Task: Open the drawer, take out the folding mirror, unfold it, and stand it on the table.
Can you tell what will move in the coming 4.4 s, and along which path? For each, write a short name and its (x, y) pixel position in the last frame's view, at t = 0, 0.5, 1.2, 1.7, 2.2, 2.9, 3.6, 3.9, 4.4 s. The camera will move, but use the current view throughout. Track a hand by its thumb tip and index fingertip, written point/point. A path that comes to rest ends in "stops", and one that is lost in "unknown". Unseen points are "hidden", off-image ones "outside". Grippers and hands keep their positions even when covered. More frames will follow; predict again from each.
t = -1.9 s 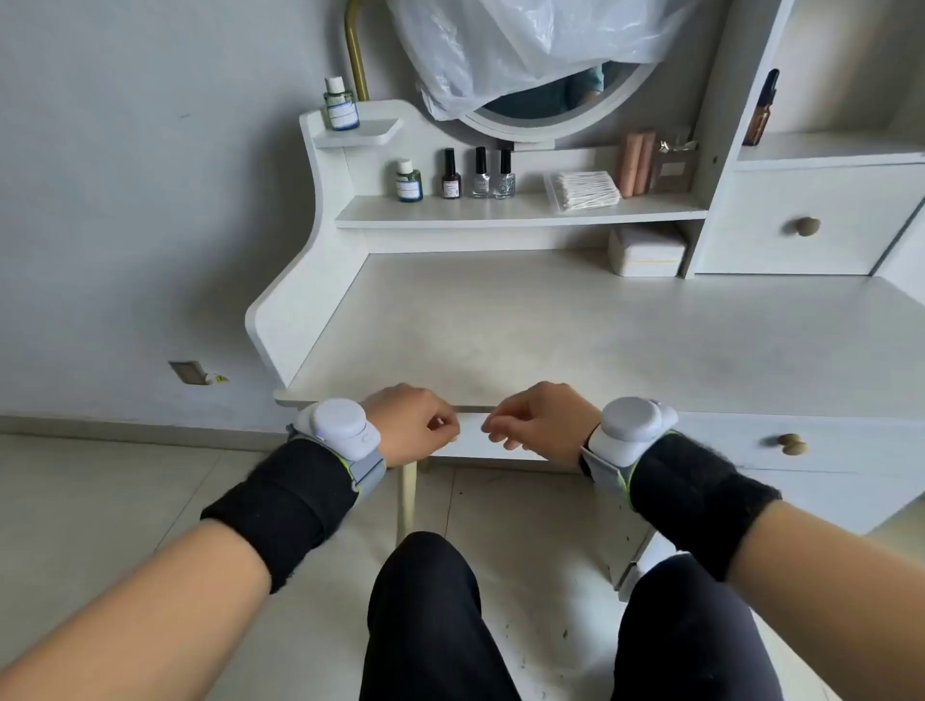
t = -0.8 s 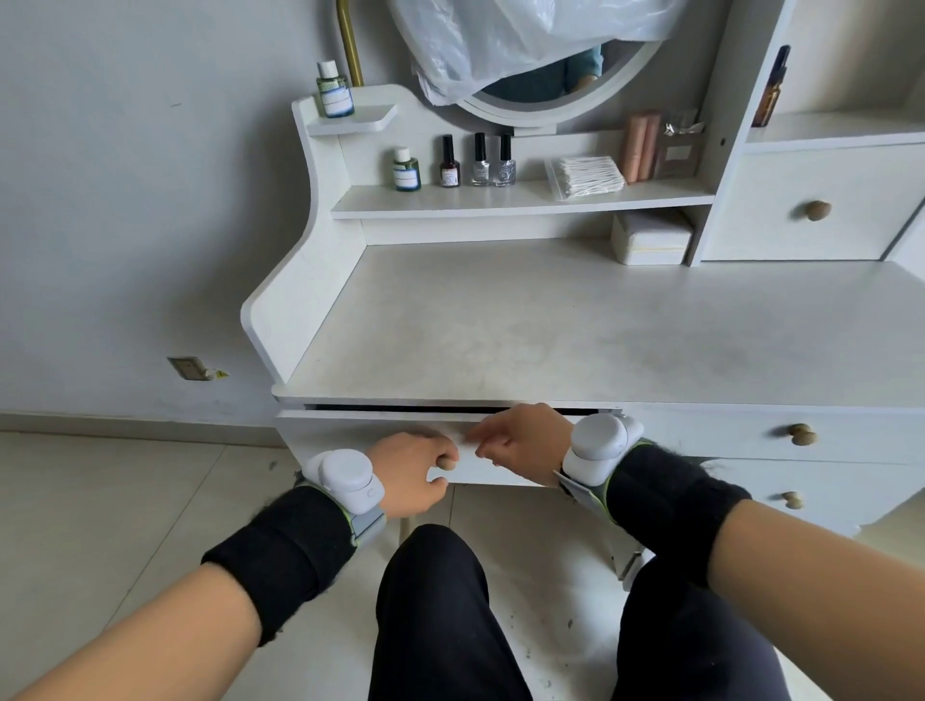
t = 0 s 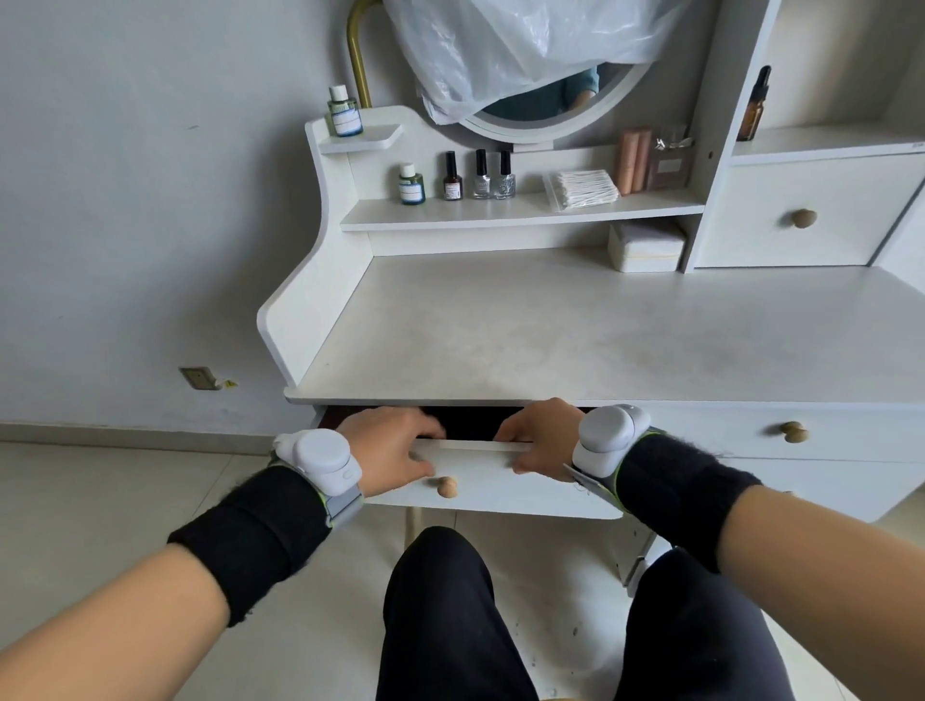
white drawer with wooden knob: (460, 474) (470, 539) (467, 475) stops
black folding mirror: (465, 423) (465, 423) (465, 449) (464, 445) (462, 474) (460, 475) (487, 308) (488, 306) (475, 302)
left hand: (435, 456)/(448, 434) (442, 546)/(450, 531) (416, 475)/(397, 415) (412, 456)/(393, 409) (404, 456)/(382, 414) (387, 427)/(352, 388) (423, 333)/(390, 309) (430, 349)/(412, 312) (431, 317)/(425, 283)
right hand: (515, 462)/(496, 451) (537, 544)/(510, 526) (532, 458)/(561, 413) (525, 450)/(567, 413) (506, 465)/(566, 435) (522, 429)/(563, 387) (550, 341)/(570, 342) (566, 332)/(574, 313) (529, 348)/(546, 300)

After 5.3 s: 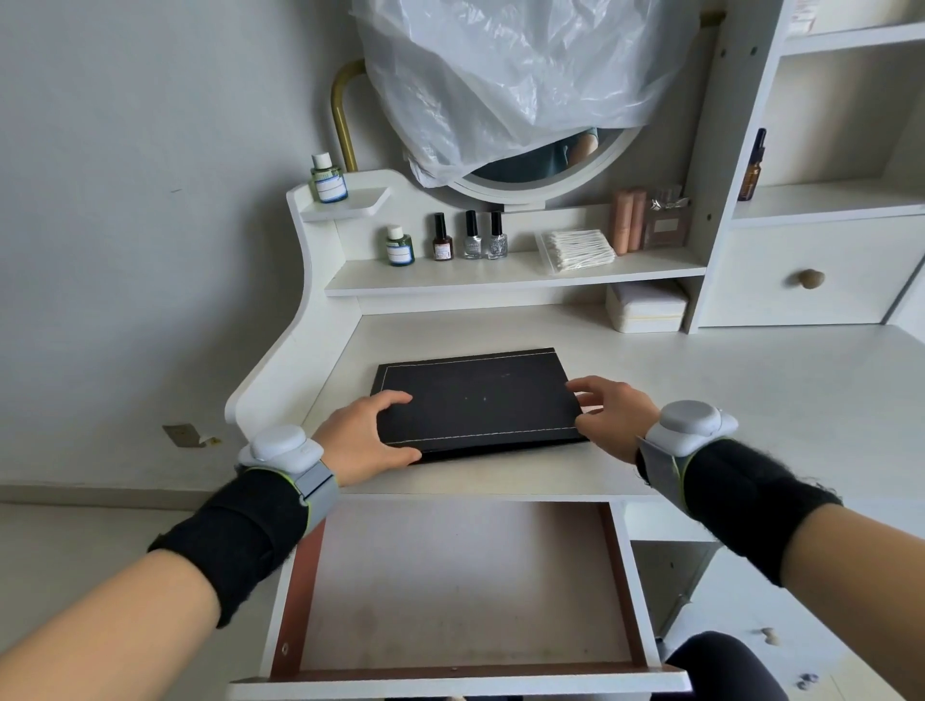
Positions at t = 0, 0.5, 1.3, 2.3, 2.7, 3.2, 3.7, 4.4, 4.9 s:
black folding mirror: (477, 402) (466, 389) (478, 405) (458, 366) (421, 248) (465, 257) (496, 355) (484, 410) (484, 408)
left hand: (420, 448)/(411, 389) (392, 362)/(385, 328) (372, 404)/(382, 402) (387, 364)/(391, 332) (363, 223)/(377, 169) (409, 256)/(437, 207) (440, 363)/(482, 335) (465, 490)/(443, 398) (437, 382)/(430, 356)
right hand: (581, 419)/(563, 381) (506, 437)/(527, 381) (535, 434)/(518, 382) (507, 400)/(533, 384) (498, 373)/(508, 348) (573, 289)/(547, 311) (540, 338)/(541, 345) (548, 424)/(551, 406) (557, 340)/(545, 360)

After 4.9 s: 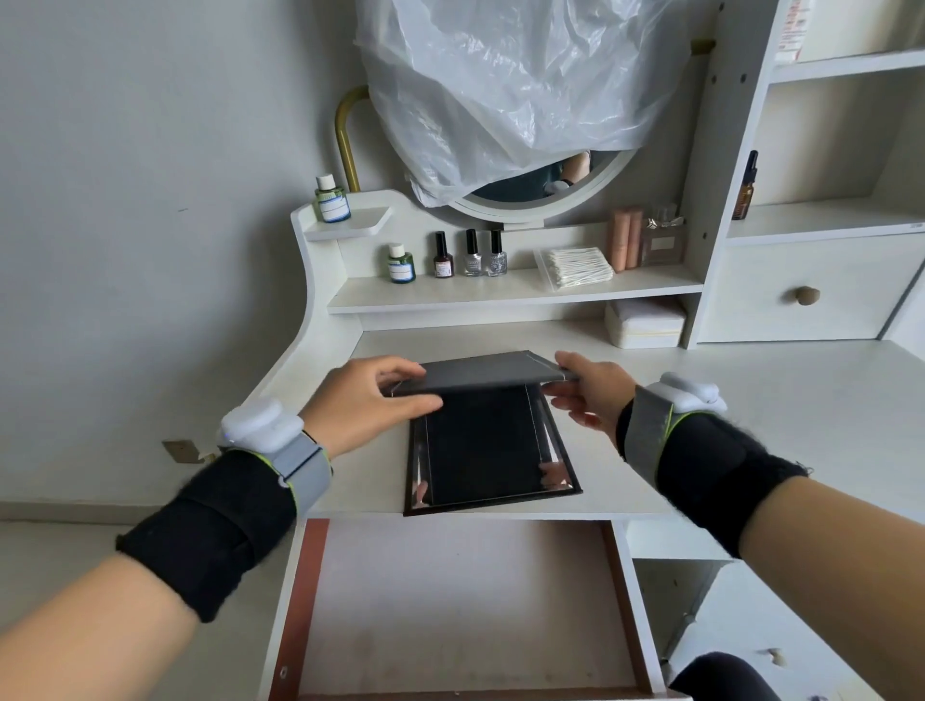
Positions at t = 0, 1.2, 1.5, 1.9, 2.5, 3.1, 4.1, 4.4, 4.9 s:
black folding mirror: (486, 426) (469, 356) (469, 361) (470, 361) (478, 420) (477, 423) (427, 400) (435, 434) (470, 456)
left hand: (439, 401)/(432, 375) (378, 237)/(391, 261) (379, 236)/(391, 261) (378, 259)/(385, 284) (375, 448)/(417, 397) (414, 471)/(417, 424) (382, 327)/(438, 367) (385, 417)/(392, 421) (407, 457)/(409, 438)
right hand: (557, 358)/(546, 378) (517, 383)/(517, 386) (524, 371)/(528, 379) (537, 378)/(533, 366) (556, 375)/(546, 396) (533, 410)/(538, 414) (439, 375)/(433, 386) (505, 421)/(510, 416) (536, 428)/(536, 414)

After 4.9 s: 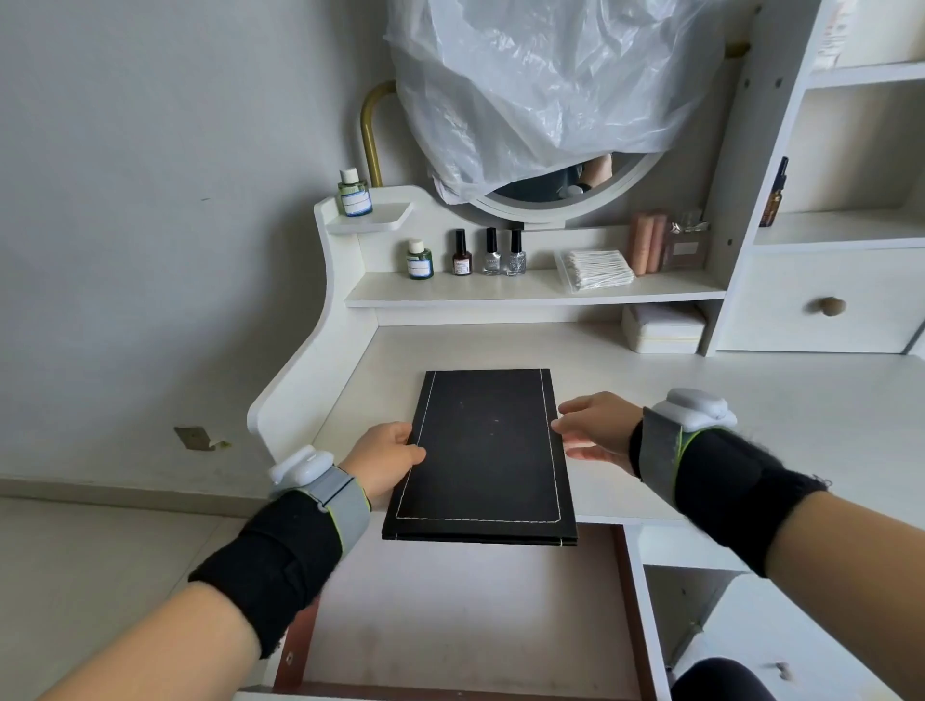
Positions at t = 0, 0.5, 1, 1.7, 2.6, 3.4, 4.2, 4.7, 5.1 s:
black folding mirror: (484, 454) (482, 440) (481, 407) (481, 398) (476, 404) (471, 408) (456, 371) (452, 352) (449, 358)
left hand: (421, 452)/(423, 433) (375, 421)/(407, 388) (391, 311)/(401, 325) (369, 271)/(393, 312) (392, 307)/(410, 329) (395, 350)/(399, 380) (400, 360)/(402, 379) (396, 380)/(396, 383) (390, 403)/(389, 412)
right hand: (552, 428)/(551, 415) (561, 408)/(542, 366) (545, 313)/(543, 318) (548, 293)/(557, 325) (538, 335)/(538, 361) (532, 385)/(528, 408) (518, 380)/(514, 380) (516, 372)/(509, 380) (521, 404)/(514, 414)

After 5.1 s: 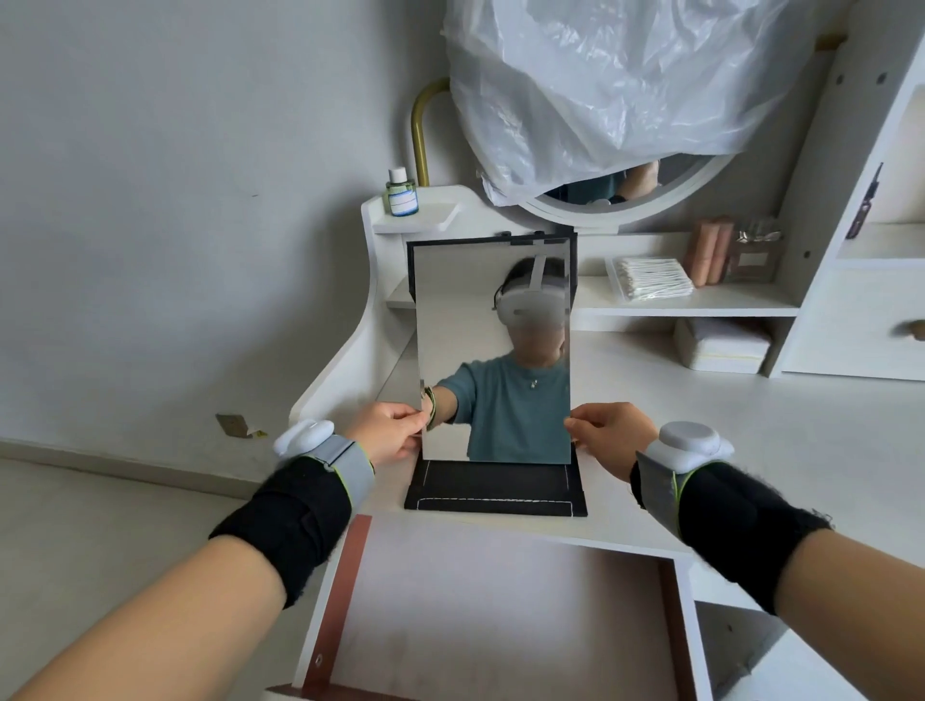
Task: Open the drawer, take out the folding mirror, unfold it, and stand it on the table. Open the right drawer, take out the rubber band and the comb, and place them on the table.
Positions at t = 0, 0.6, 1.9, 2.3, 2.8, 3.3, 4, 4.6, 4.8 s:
white drawer with wooden knob: (503, 619) (503, 619) (503, 619) (503, 619) (504, 692) (499, 617) (524, 572) (798, 616) (798, 616)
black folding mirror: (494, 369) (494, 383) (480, 354) stops
left hand: (430, 410)/(429, 420) (424, 436)/(423, 439) (460, 448)/(467, 449) (497, 575)/(506, 564) outside (495, 574)/(500, 548) (504, 532)/(496, 499) (679, 497)/(658, 509) (765, 522)/(757, 527)
right hand: (566, 420)/(558, 430) (558, 442)/(562, 460) (541, 456)/(532, 463) (517, 571)/(503, 577) (517, 642)/(500, 638) (523, 554)/(508, 515) (576, 532)/(539, 482) (710, 476)/(695, 494) (858, 526)/(839, 542)

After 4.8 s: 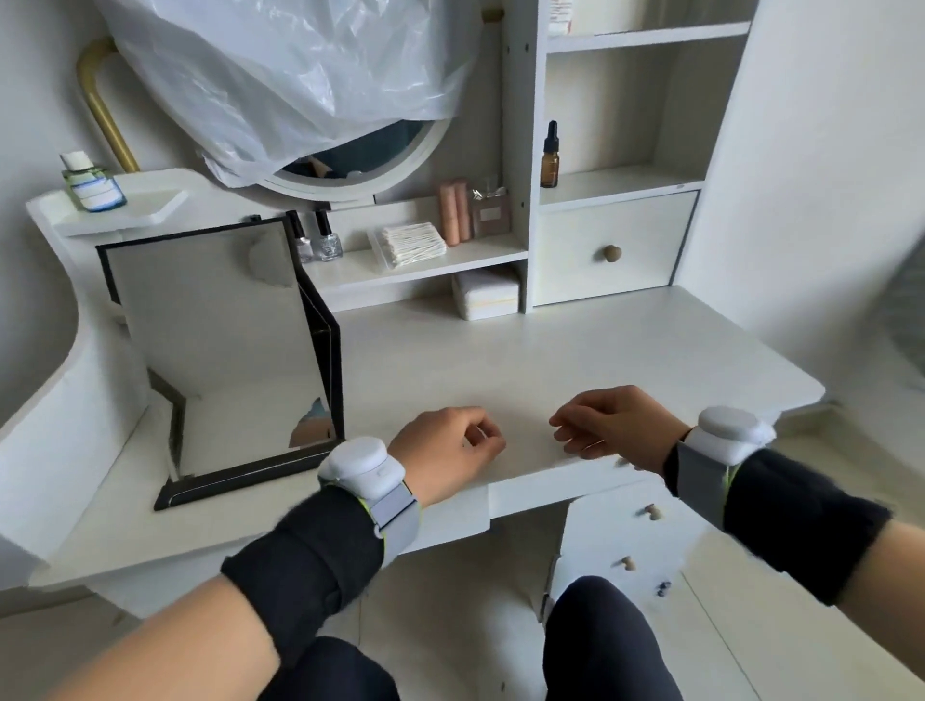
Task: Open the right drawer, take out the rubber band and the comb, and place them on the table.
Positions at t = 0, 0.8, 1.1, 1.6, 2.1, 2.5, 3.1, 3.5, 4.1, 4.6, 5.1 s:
white drawer with wooden knob: (607, 477) (633, 471) (634, 476) (650, 490) (665, 515) (661, 524) (635, 558) stops
white spiral hair tie: hidden hidden hidden hidden hidden (636, 553) (636, 553) (626, 562) (713, 484) (470, 351) (421, 334)
pale lavender spiral hair tie: hidden hidden hidden hidden (742, 503) (742, 503) (742, 503) (727, 500) (780, 435) (547, 333) (476, 311)
left hand: (502, 435)/(501, 441) (551, 412)/(562, 404) (565, 427)/(578, 418) (546, 513)/(555, 428) (600, 545)/(607, 537) (612, 591)/(622, 566) (614, 542)/(607, 532) (608, 560)/(592, 546) (667, 474)/(652, 474) (450, 357)/(453, 353) (408, 340)/(409, 339)
right hand: (565, 415)/(552, 432) (633, 445)/(626, 459) (649, 465)/(639, 474) (667, 493)/(669, 512) (724, 492)/(747, 513) (748, 535)/(732, 508) (698, 505)/(705, 519) (687, 506)/(695, 513) (683, 439)/(690, 436) (533, 349)/(537, 352) (480, 321)/(489, 324)

